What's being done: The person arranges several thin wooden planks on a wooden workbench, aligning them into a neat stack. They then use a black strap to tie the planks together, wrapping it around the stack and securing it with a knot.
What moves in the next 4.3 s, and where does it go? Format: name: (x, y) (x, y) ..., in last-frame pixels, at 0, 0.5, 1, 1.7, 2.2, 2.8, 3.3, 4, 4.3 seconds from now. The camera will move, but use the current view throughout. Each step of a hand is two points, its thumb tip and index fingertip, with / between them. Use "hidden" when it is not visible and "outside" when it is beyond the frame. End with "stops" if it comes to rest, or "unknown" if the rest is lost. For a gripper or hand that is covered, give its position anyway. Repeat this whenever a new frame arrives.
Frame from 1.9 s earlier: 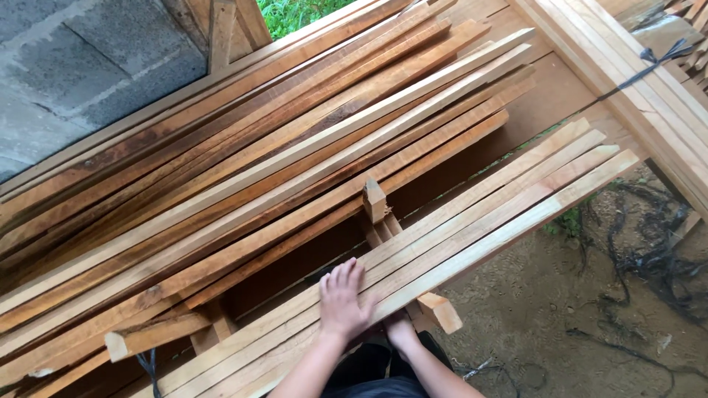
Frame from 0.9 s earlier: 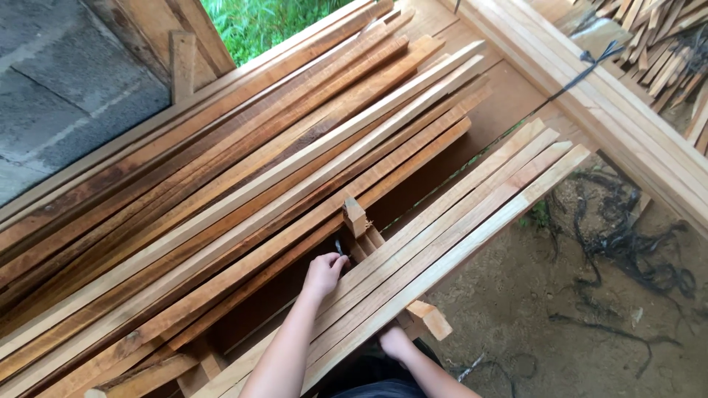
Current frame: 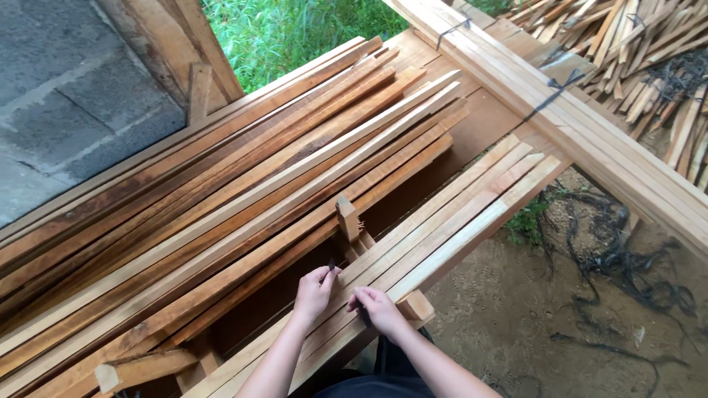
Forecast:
right hand: (355, 292)/(352, 306) (342, 285)/(341, 278) (341, 280)/(342, 280) (341, 276)/(336, 277) (343, 270)/(346, 268) (355, 288)/(355, 287) (343, 285)/(343, 281) stops

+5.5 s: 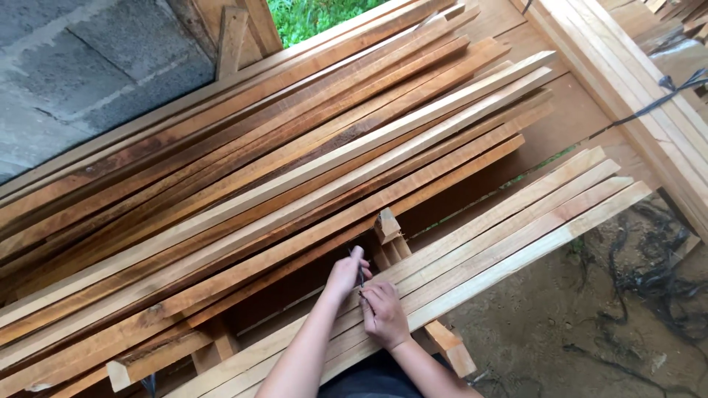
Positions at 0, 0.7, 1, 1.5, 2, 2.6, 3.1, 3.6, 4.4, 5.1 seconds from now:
black strap: (361, 276) (357, 277) (357, 281) (359, 277) (358, 276) (359, 268) (354, 273) (353, 274) (343, 268) (341, 278)
left hand: (354, 251)/(362, 267) (352, 253)/(358, 266) (354, 261)/(358, 271) (349, 268)/(347, 288) (345, 279)/(340, 297) (365, 279)/(364, 282) (354, 258)/(359, 269) (350, 257)/(356, 268) (346, 274)/(347, 279) (342, 291)/(357, 268)
right hand: (362, 302)/(362, 295) (360, 301)/(359, 294) (359, 304)/(358, 296) (358, 302)/(359, 296) (356, 299)/(354, 293) (355, 301)/(356, 295) (354, 299)/(355, 293) (354, 301)/(354, 296) (348, 285)/(353, 280) (356, 279)/(352, 276)

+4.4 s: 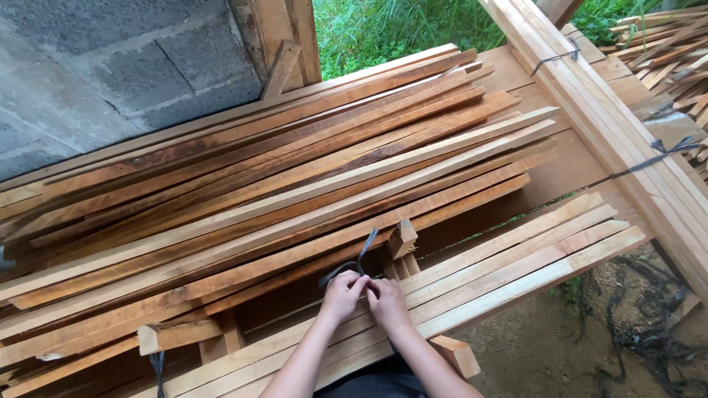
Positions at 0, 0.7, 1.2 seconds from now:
black strap: (362, 272) (358, 281) (380, 271)
left hand: (364, 277)/(364, 283) (358, 294)/(373, 274) (367, 284)/(373, 282)
right hand: (366, 287)/(370, 283) (373, 283)/(369, 280) (377, 278)/(377, 280)

